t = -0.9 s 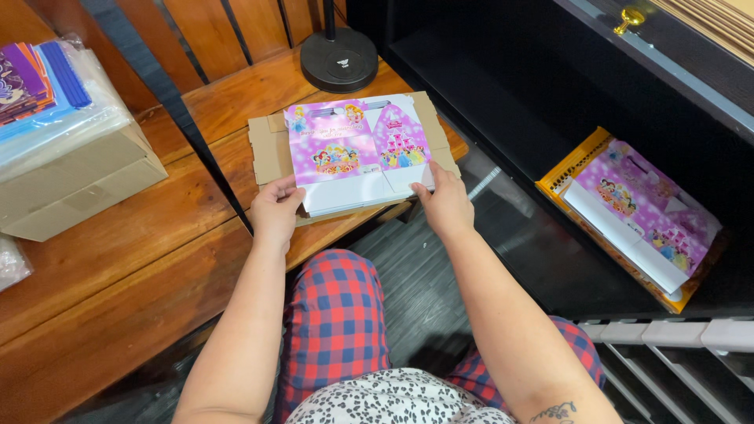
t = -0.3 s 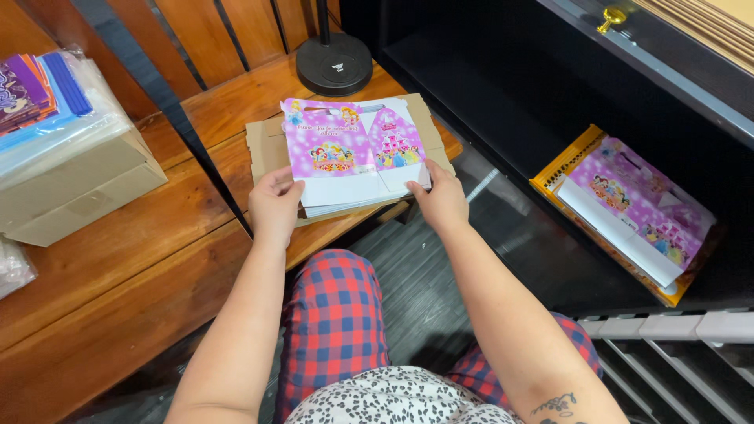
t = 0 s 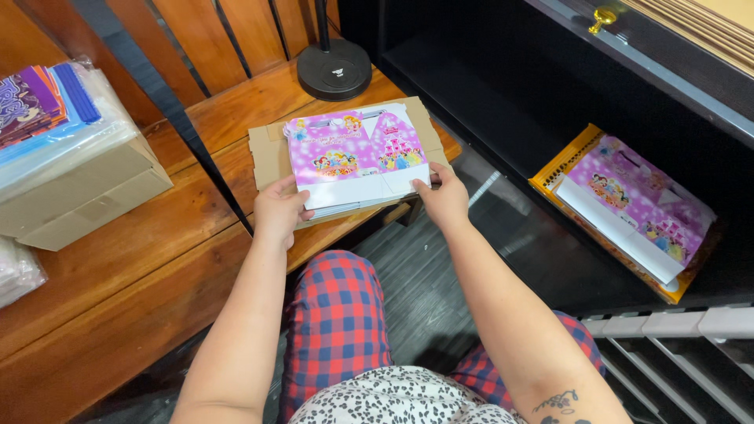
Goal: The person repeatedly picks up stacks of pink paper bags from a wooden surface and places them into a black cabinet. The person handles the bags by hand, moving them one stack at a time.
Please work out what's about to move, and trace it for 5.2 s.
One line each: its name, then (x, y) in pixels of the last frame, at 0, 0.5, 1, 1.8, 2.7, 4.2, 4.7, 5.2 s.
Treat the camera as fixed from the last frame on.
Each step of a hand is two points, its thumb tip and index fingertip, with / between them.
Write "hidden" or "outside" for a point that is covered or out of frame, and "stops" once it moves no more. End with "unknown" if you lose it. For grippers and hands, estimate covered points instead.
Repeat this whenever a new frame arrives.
pink princess paper bag stack: (357, 157) (371, 147) (442, 146) (599, 177) (641, 199) (639, 200) (643, 200) (636, 204)
left hand: (307, 192)/(295, 179) (314, 188)/(303, 170) (381, 175)/(371, 154) (543, 186)/(530, 170) (574, 195)/(567, 177) (577, 204)/(567, 184) (581, 206)/(570, 184) (504, 215)/(500, 186)
right hand: (414, 183)/(431, 167) (438, 181)/(445, 170) (511, 198)/(518, 184) (650, 260)/(657, 257) (692, 271)/(697, 272) (659, 271)/(680, 274) (661, 270)/(685, 278) (641, 249)/(662, 248)

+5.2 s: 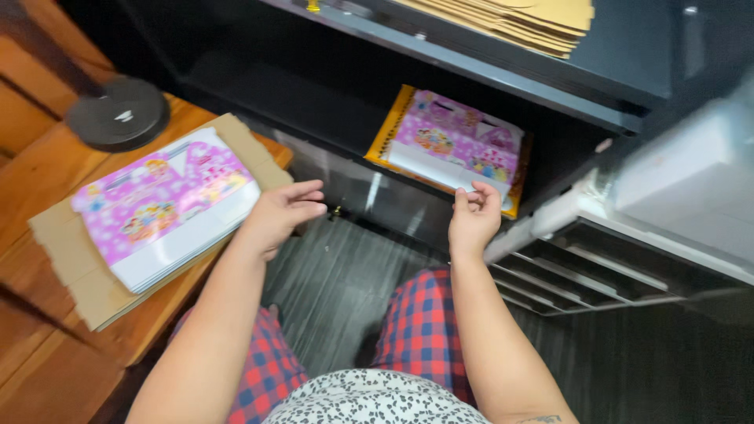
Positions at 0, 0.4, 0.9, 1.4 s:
left hand: (324, 213)/(316, 184) (92, 257)/(71, 242) (90, 262)/(78, 255) (117, 266)/(94, 251)
right hand: (461, 192)/(474, 185) (359, 184)/(363, 179) (231, 210)/(239, 179) (235, 210)/(250, 178)

